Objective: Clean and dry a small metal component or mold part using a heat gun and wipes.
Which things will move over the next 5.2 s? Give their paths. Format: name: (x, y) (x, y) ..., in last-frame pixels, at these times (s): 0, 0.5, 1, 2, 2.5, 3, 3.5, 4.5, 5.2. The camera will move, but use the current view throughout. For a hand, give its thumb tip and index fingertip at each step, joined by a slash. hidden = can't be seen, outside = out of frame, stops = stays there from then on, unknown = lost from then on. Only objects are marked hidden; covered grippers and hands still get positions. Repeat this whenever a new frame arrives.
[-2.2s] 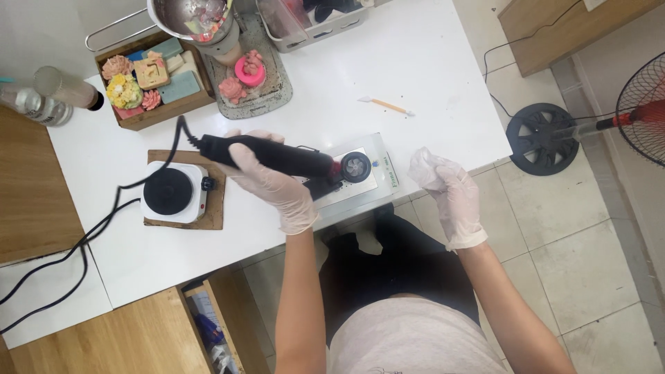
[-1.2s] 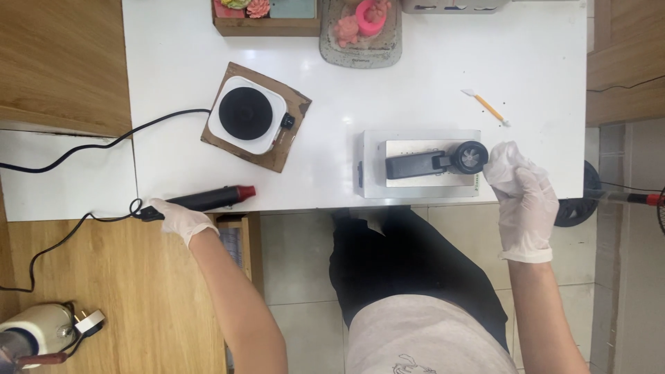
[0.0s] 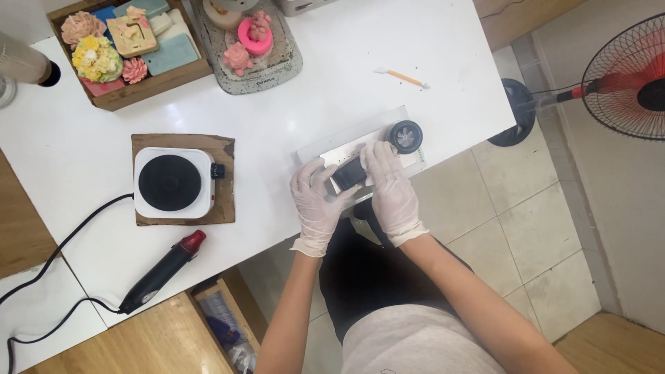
black handled device with round head: (374, 158) (373, 157) (370, 150) (364, 153) (372, 145) (391, 129) (407, 118) (452, 139) (461, 152)
white wipe: (369, 156) (366, 154) (346, 165) (351, 191) (398, 119) (424, 90) (461, 60) (500, 86) (501, 70)
left hand: (355, 189)/(333, 167) (352, 189)/(333, 167) (350, 190)/(332, 171) (356, 193)/(336, 179) (381, 160)/(358, 140) (400, 151)/(378, 132) (421, 138)/(400, 123) (488, 170)/(461, 137) (490, 189)/(465, 158)
right hand: (374, 177)/(365, 150) (365, 178)/(355, 153) (356, 185)/(344, 158) (367, 207)/(347, 185) (413, 119)/(408, 92) (444, 82)/(443, 44) (446, 102)/(454, 62) (505, 114)/(505, 93) (522, 106)/(511, 72)

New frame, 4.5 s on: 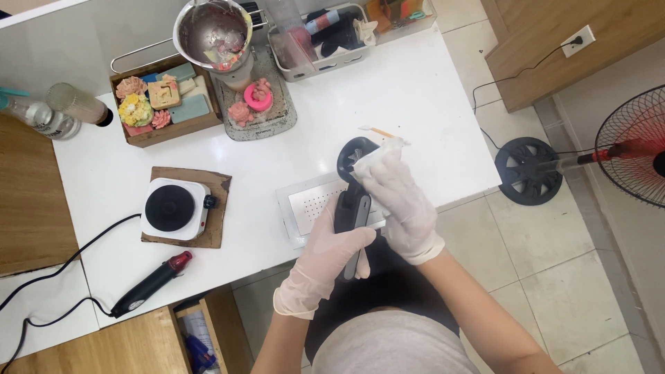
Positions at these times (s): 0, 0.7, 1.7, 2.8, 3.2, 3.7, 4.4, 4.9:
black heat gun with red nozzle: (152, 285) (152, 285) (152, 285) (152, 285) (152, 285) (152, 285) (137, 282) (134, 296)
black handled device with round head: (353, 201) (358, 212) (343, 209) (339, 232) (313, 196) (326, 197) stops
white wipe: (372, 161) (380, 147) (410, 162) (369, 198) (397, 183) (406, 184) (434, 168) (454, 179)
left hand: (372, 232)/(366, 199) (365, 249)/(369, 218) (322, 231)/(317, 213) (311, 207)/(314, 214) (318, 207)/(295, 175) (333, 213)/(308, 192) (126, 275)/(153, 289) (120, 289)/(130, 283)
right hand: (383, 184)/(372, 167) (403, 177)/(390, 148) (436, 157)/(414, 138) (417, 208)/(390, 193) (422, 182)/(406, 168) (429, 180)/(415, 169) (459, 166)/(446, 154) (475, 170)/(459, 158)

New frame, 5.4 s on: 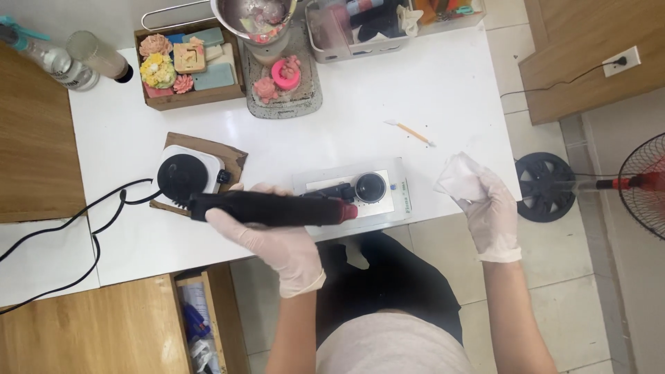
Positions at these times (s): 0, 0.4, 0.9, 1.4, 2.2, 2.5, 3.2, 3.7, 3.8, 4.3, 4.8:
black heat gun with red nozzle: (274, 209) (312, 186) (320, 186) (328, 187) (341, 185) (337, 182) (290, 192) (193, 270) (191, 270) (205, 245) (216, 240)
white wipe: (459, 179) (467, 187) (472, 187) (475, 188) (475, 191) (473, 191) (453, 190) (429, 186) (424, 185) (423, 187) (430, 187)
left hand: (210, 214)/(241, 190) (262, 196)/(284, 167) (271, 193)/(286, 170) (278, 191)/(295, 169) (292, 182)/(300, 162) (285, 177)/(294, 158) (239, 190)/(260, 166) (141, 273)/(165, 259) (154, 267)/(165, 268) (175, 243)/(190, 268) (200, 233)/(194, 255)
right hand: (487, 176)/(470, 160) (492, 183)/(474, 171) (499, 185)/(482, 171) (502, 189)/(486, 175) (503, 191)/(485, 176) (502, 191)/(485, 177) (480, 190)/(465, 175) (452, 182)/(435, 168) (446, 182)/(430, 167) (436, 187)/(433, 164) (441, 190)/(440, 167)

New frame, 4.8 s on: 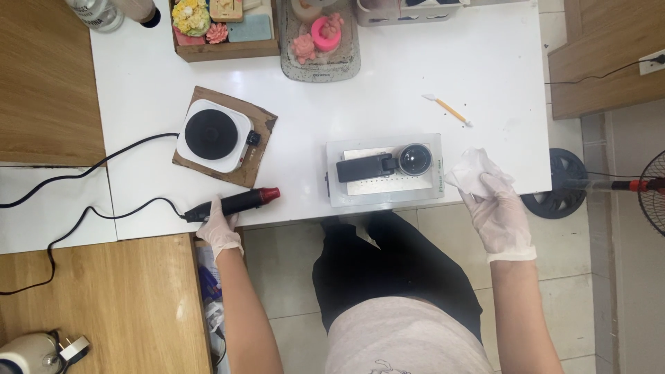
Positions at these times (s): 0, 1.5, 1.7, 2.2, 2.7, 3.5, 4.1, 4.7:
black heat gun with red nozzle: (232, 205) (221, 215) stops
black handled device with round head: (384, 165) (381, 177) (380, 175) (381, 181) (383, 185) (367, 187) (391, 190) (394, 187)
white wipe: (470, 172) (429, 162) (430, 159) (435, 173) (441, 169) (467, 172) (451, 156) (454, 172)
left hand: (215, 196)/(204, 219) (391, 194)/(378, 165) (392, 194)/(379, 166) (401, 199)/(390, 159) (412, 209)/(401, 171) (403, 215)/(373, 176) (408, 191)/(413, 193) (412, 190)/(420, 190)
right hand: (483, 176)/(482, 153) (426, 180)/(416, 149) (432, 180)/(425, 145) (435, 188)/(435, 163) (451, 191)/(444, 164) (490, 194)/(484, 159) (456, 188)/(447, 160) (464, 197)/(451, 175)

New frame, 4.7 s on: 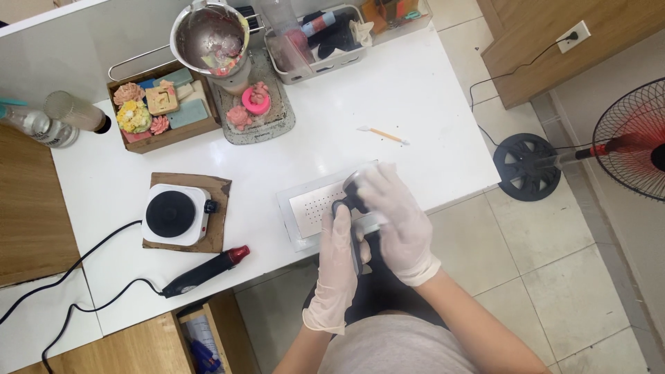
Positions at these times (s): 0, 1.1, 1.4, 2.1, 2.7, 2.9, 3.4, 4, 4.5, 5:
black handled device with round head: (348, 208) (358, 223) (369, 224) (358, 227) (344, 220) (358, 238) (333, 250) (353, 195) (373, 25) (345, 9)
white wipe: (374, 182) (374, 196) (390, 169) (387, 169) (365, 184) (369, 189) (365, 218) (367, 222) hidden hidden
left hand: (343, 207)/(358, 205) (355, 217)/(365, 214) (347, 214)/(373, 227) (343, 217)/(378, 226) (336, 211)/(352, 230) (346, 221)/(371, 236) (327, 248)/(351, 264) (335, 228)/(310, 202) (331, 236)/(300, 227) (332, 267)/(298, 279)
right hand: (390, 202)/(372, 185) (387, 223)/(364, 200) (412, 197)/(388, 183) (391, 213)/(380, 191) (364, 209)/(354, 190) (376, 198)/(358, 185) (366, 199)/(347, 202) (353, 192)/(351, 198) (375, 30)/(368, 24) (347, 19)/outside

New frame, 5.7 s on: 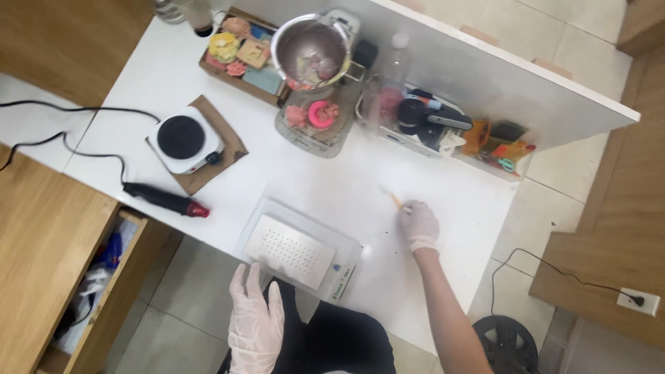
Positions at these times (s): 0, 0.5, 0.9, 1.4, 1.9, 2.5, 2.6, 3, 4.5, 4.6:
black heat gun with red nozzle: (166, 201) (166, 201) (166, 201) (169, 186) (172, 203) (198, 190) (196, 193) (195, 195) (194, 188) (194, 187)
white wipe: hidden (395, 206) (405, 243) (368, 300) (357, 268) (331, 265) (329, 266) (328, 280) (329, 297) (332, 305)
orange sculpting tool with white tips: (399, 204) (378, 188) stops
left hand: (275, 287)/(254, 262) (212, 292)/(187, 276) (172, 246)/(193, 244) (151, 176)/(159, 182) (98, 184)/(144, 172) (159, 178)/(196, 164) (163, 179)/(196, 167) (171, 177)/(196, 168) (168, 171)/(196, 163) (173, 173)/(197, 162)
right hand: (404, 211)/(405, 208) (390, 194)/(400, 188) (403, 234)/(414, 222) (366, 301)/(384, 291) (360, 272)/(369, 263) (335, 274)/(344, 271) (332, 273)/(341, 271) (332, 286)/(339, 280) (337, 310)/(349, 300) (339, 315)/(349, 306)

